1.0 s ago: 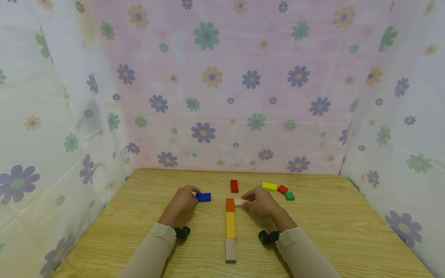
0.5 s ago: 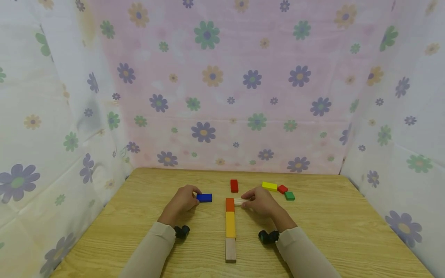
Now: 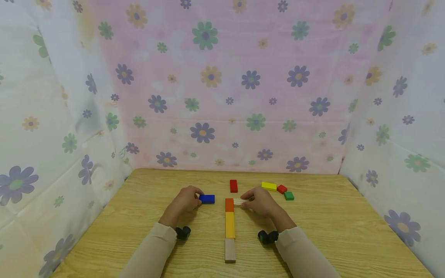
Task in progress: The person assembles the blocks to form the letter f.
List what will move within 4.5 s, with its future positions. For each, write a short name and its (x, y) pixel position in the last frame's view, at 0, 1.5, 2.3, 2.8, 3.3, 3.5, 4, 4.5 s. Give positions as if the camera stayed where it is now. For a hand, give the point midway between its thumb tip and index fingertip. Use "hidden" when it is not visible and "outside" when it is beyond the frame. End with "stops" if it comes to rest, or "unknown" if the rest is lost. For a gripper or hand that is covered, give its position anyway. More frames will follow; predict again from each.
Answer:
blue rectangular block: (207, 199) (217, 203) stops
left hand: (206, 199) (216, 203) stops

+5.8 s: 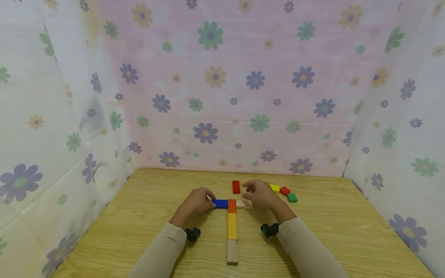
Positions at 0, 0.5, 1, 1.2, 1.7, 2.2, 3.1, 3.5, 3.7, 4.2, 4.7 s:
right hand: (246, 192) (240, 184) (240, 187) (240, 188) (240, 189) (239, 190) stops

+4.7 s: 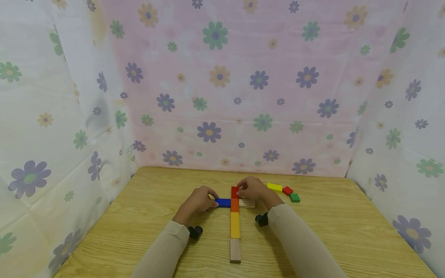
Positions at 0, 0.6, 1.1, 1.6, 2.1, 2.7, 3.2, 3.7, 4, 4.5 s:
long bright yellow block: (275, 187) (275, 187) (275, 187) (275, 187) (275, 187) (275, 187) (274, 187) (271, 184) (264, 183) (254, 181)
right hand: (240, 191) (240, 192) (241, 190) (252, 185) (271, 180) (282, 187) (282, 189) (279, 185) (273, 183) (262, 181)

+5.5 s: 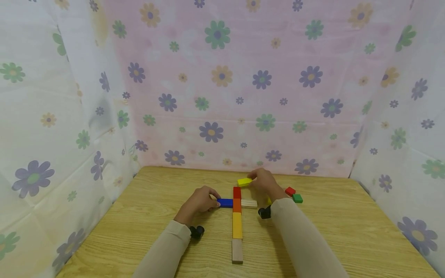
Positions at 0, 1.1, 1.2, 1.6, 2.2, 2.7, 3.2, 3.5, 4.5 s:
right hand: (253, 181) (252, 183) (252, 183) (250, 181) (250, 183) (250, 185) (250, 181) (252, 178) (286, 183)

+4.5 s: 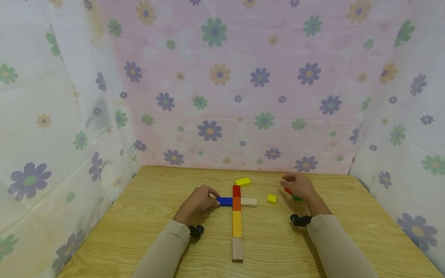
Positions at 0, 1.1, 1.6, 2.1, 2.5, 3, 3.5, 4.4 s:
small red square block: (288, 191) (289, 188) (289, 188) (289, 188) (290, 188) (288, 186) (281, 182) (270, 180)
right hand: (285, 181) (292, 188) (294, 189) (294, 190) (294, 191) (293, 189) (285, 185) (273, 182)

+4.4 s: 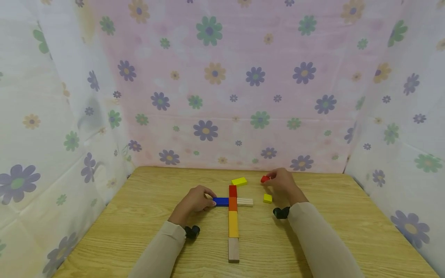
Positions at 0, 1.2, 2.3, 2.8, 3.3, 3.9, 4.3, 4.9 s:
small red square block: (266, 179) (254, 181) stops
right hand: (269, 181) (258, 183) (255, 184) (256, 183) (255, 183) (256, 183) (256, 182) (262, 179)

